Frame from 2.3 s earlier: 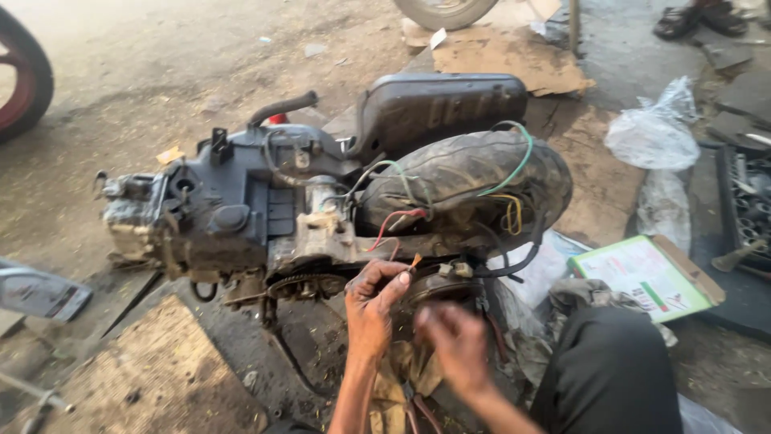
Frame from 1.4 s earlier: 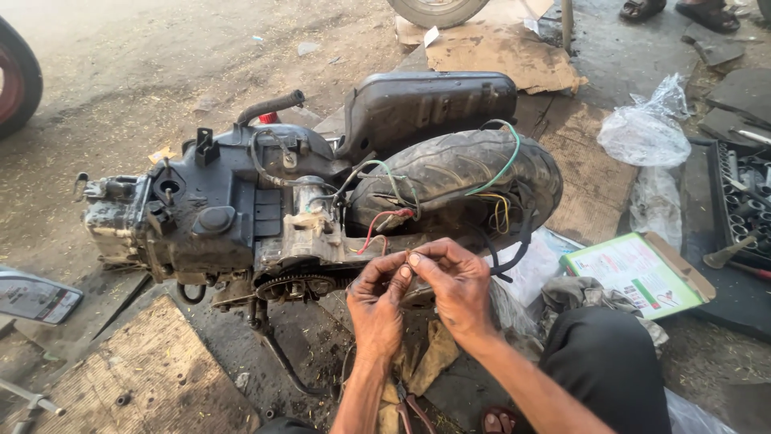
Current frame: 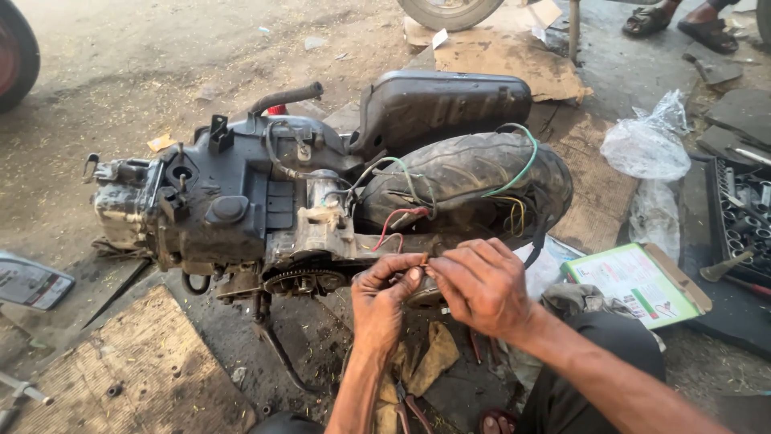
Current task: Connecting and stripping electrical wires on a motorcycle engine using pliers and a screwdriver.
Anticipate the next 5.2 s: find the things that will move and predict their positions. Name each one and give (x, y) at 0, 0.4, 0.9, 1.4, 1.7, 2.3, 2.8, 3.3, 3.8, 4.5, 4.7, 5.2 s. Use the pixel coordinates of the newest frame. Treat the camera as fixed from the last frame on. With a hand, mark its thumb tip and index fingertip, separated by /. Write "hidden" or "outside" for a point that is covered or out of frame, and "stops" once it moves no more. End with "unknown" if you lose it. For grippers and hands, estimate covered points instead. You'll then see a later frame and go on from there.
left hand: (420, 271)/(422, 259) (417, 272)/(418, 259) (421, 281)/(425, 268) (433, 296)/(427, 274) (432, 306)/(424, 283) (430, 305)/(422, 289) (431, 309)/(422, 289) (424, 303)/(412, 292) (427, 312)/(415, 295) (424, 311)/(409, 295) (425, 311)/(410, 297) (419, 291)/(402, 283)
right hand: (431, 278)/(429, 263) (438, 278)/(450, 253) (449, 278)/(441, 279) (463, 302)/(446, 288) (458, 302)/(459, 280) (453, 305)/(456, 292) (469, 313)/(451, 300) (459, 282)/(456, 294) (460, 323)/(443, 311) (464, 308)/(440, 297) (447, 325)/(445, 314) (436, 299)/(442, 286)

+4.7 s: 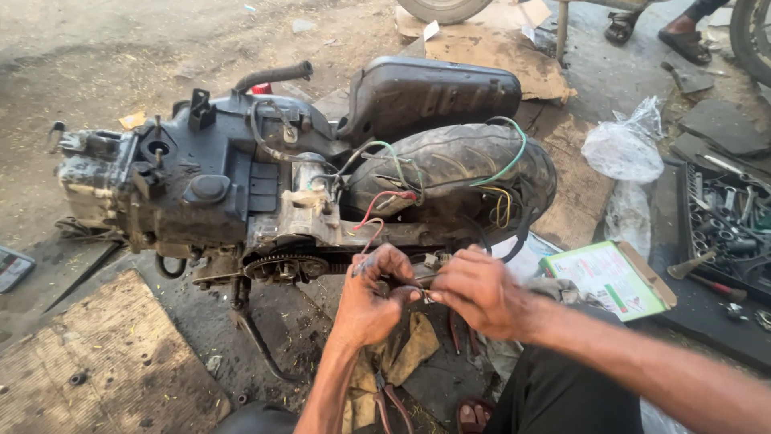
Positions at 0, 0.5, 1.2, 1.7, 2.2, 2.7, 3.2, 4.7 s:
wiring harness with red lead: (378, 216) (381, 213) (388, 168) (362, 133) (356, 138) (361, 143) (364, 135) hidden
left hand: (416, 294)/(401, 280) (410, 274)/(394, 266) (372, 214)/(359, 178) (316, 150)/(322, 129) (312, 149)/(316, 126) (311, 153)/(317, 132) (324, 157)/(326, 128) outside
right hand: (436, 309)/(435, 298) (428, 282)/(436, 269) (401, 285)/(402, 274) (345, 186)/(332, 179) (328, 190)/(323, 180) (326, 189)/(324, 178) (329, 187)/(327, 180) (392, 277)/(381, 269)

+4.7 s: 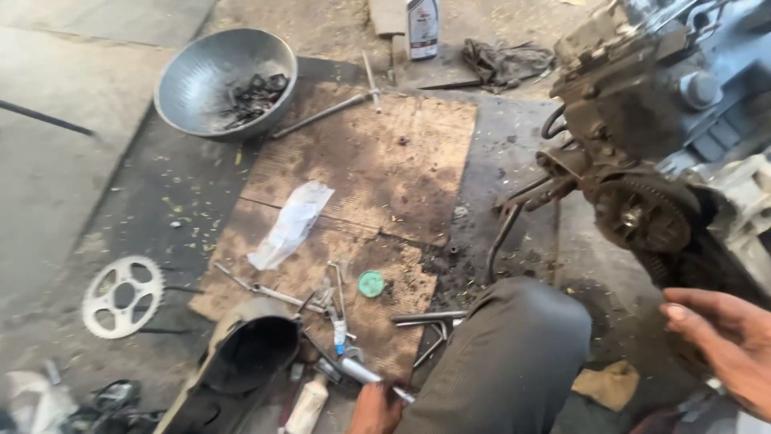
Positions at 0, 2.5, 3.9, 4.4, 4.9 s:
greasy yellow cloth: (606, 383) hidden (651, 393) (616, 395) (616, 395)
left hand: (400, 389)/(403, 375) outside (682, 407)/(672, 376) unknown
right hand: (678, 313)/(673, 294) outside outside outside outside

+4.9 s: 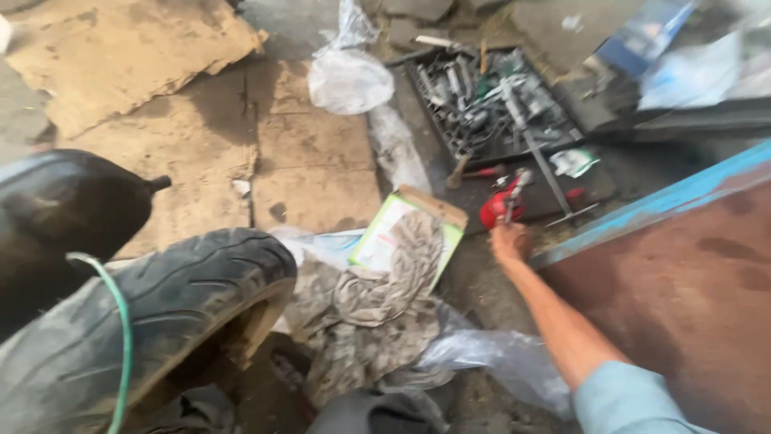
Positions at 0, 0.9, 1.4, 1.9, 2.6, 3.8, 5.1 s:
long yellow screwdriver with green handle: (483, 75) (483, 75) (492, 60) (434, 126) (221, 371) outside (331, 336)
red oil can with spout: (500, 210) (492, 194) (492, 194) (492, 194) hidden hidden hidden
right hand: (501, 216)/(495, 233) (455, 133)/(465, 125) (482, 94)/(487, 88) (419, 128)/(413, 132) (323, 296)/(287, 284) (174, 377)/(174, 377) (380, 292)/(377, 281)

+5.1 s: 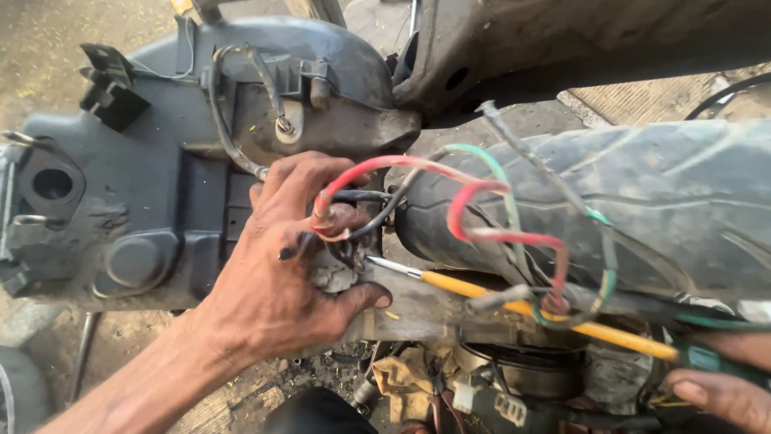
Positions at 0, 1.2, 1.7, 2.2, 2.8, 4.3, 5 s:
wiring harness with red lead: (482, 199) (479, 197) (522, 208) (464, 214) (426, 208) (419, 139) (324, 141)
long yellow screwdriver with green handle: (584, 327) hidden hidden (567, 345) (578, 352) (606, 399) (606, 399)
left hand: (381, 301)/(367, 218) (396, 290)/(400, 218) (391, 289)/(408, 213) (388, 280)/(402, 221) (372, 280)/(360, 218) (287, 201)/(282, 177) (293, 187)/(268, 179)

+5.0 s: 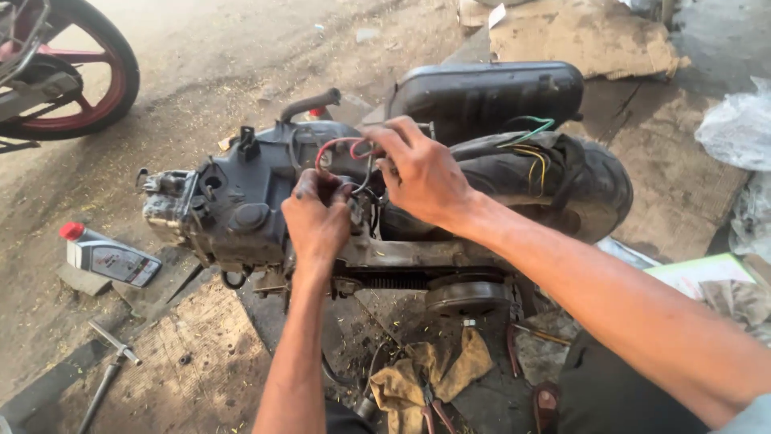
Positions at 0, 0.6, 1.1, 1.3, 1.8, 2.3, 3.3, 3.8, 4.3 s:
wiring harness with red lead: (367, 147) (404, 145) (401, 147) (399, 148) (399, 149) (405, 146) (401, 142) (418, 140) (403, 187)
left hand: (345, 183)/(332, 182) (359, 193)/(346, 185) (357, 198)/(345, 191) (357, 199)/(343, 188) (357, 199)/(344, 192) (365, 200)/(358, 192) (357, 189)/(348, 177) (365, 179)/(367, 187) (462, 263)/(458, 278)
right hand: (383, 163)/(365, 134) (377, 223)/(370, 206) (370, 221)/(366, 217) (370, 221)/(368, 218) (371, 221)/(370, 217) (379, 217)/(377, 223) (371, 226)/(371, 216) (393, 230)/(393, 203) (503, 259)/(495, 249)

